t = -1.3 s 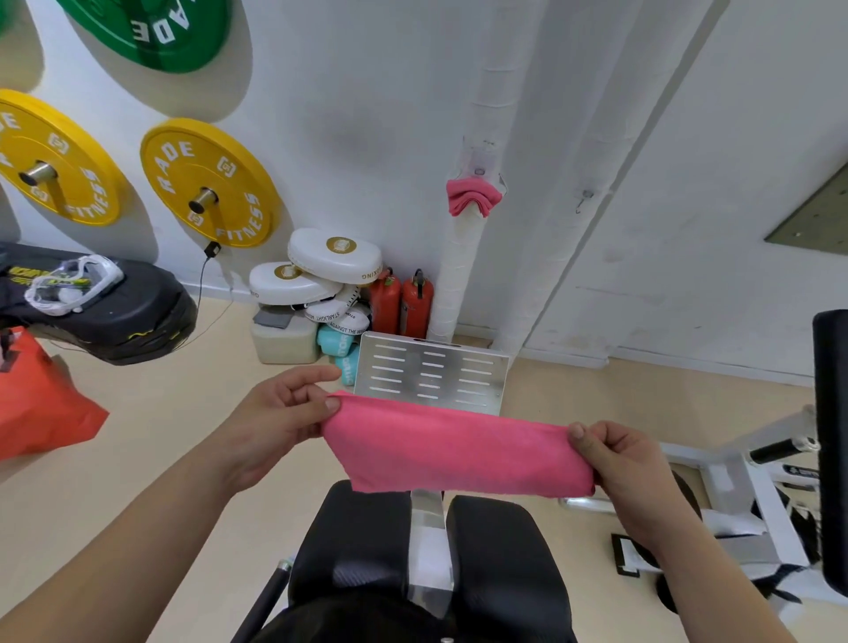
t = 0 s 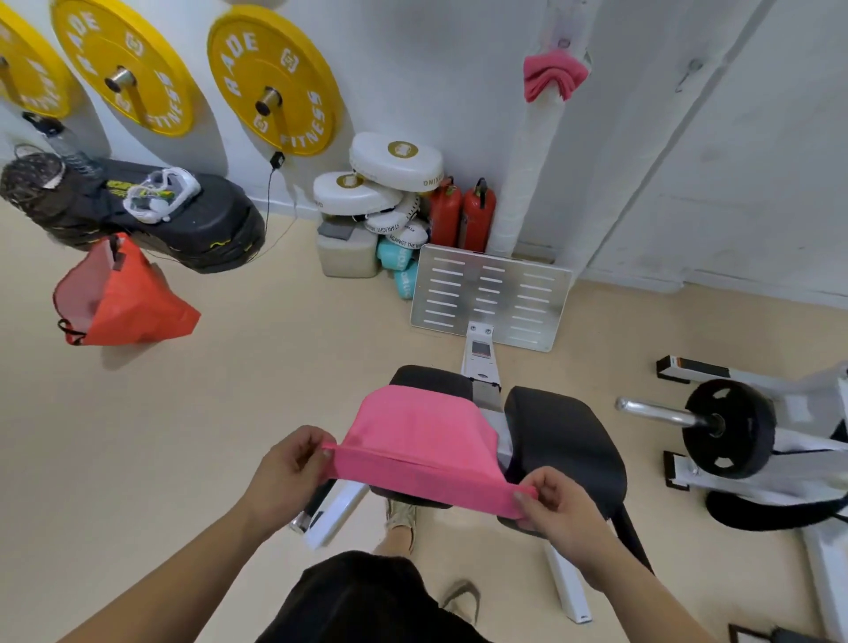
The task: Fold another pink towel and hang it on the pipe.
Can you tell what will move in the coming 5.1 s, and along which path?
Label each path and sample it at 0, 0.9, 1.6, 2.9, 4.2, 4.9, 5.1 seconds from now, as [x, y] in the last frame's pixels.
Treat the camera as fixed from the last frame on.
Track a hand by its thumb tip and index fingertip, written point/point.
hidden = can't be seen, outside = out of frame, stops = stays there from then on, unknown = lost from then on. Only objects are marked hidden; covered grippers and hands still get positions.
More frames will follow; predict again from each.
pink towel: [427, 451] [428, 422] [403, 410] [416, 385] [431, 394] [434, 435] [368, 414]
left hand: [322, 455]/[334, 455] [358, 380]/[362, 382] [371, 373]/[365, 389] [405, 377]/[418, 369] [439, 401]/[413, 387] [407, 457]/[418, 412] [327, 453]/[319, 412]
right hand: [516, 504]/[521, 505] [503, 405]/[504, 408] [437, 418]/[444, 393] [428, 395]/[430, 407] [456, 416]/[438, 406] [451, 450]/[452, 423] [395, 436]/[400, 403]

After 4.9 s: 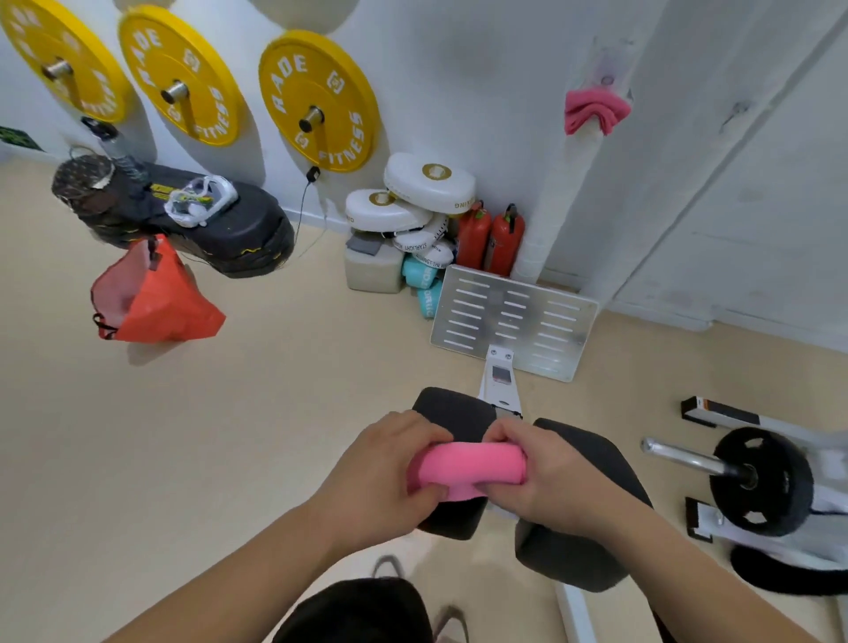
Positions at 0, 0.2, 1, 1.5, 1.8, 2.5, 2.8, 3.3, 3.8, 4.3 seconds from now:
pink towel: [468, 468] [406, 443] [122, 214] [336, 91] [452, 61] [684, 53] [739, 86] [719, 119] stops
left hand: [440, 488]/[453, 442] [363, 480]/[355, 436] [68, 213]/[104, 217] [300, 86]/[315, 86] [419, 46]/[430, 45] [655, 50]/[662, 38] [706, 89]/[713, 79] [697, 114]/[699, 119] [706, 122]/[727, 121] [695, 127]/[735, 109]
right hand: [485, 485]/[488, 457] [433, 467]/[439, 434] [135, 215]/[166, 212] [365, 102]/[380, 91] [480, 77]/[493, 69] [711, 61]/[732, 57] [766, 94]/[784, 80] [735, 113]/[747, 112] [737, 115]/[731, 119] [742, 129]/[727, 124]

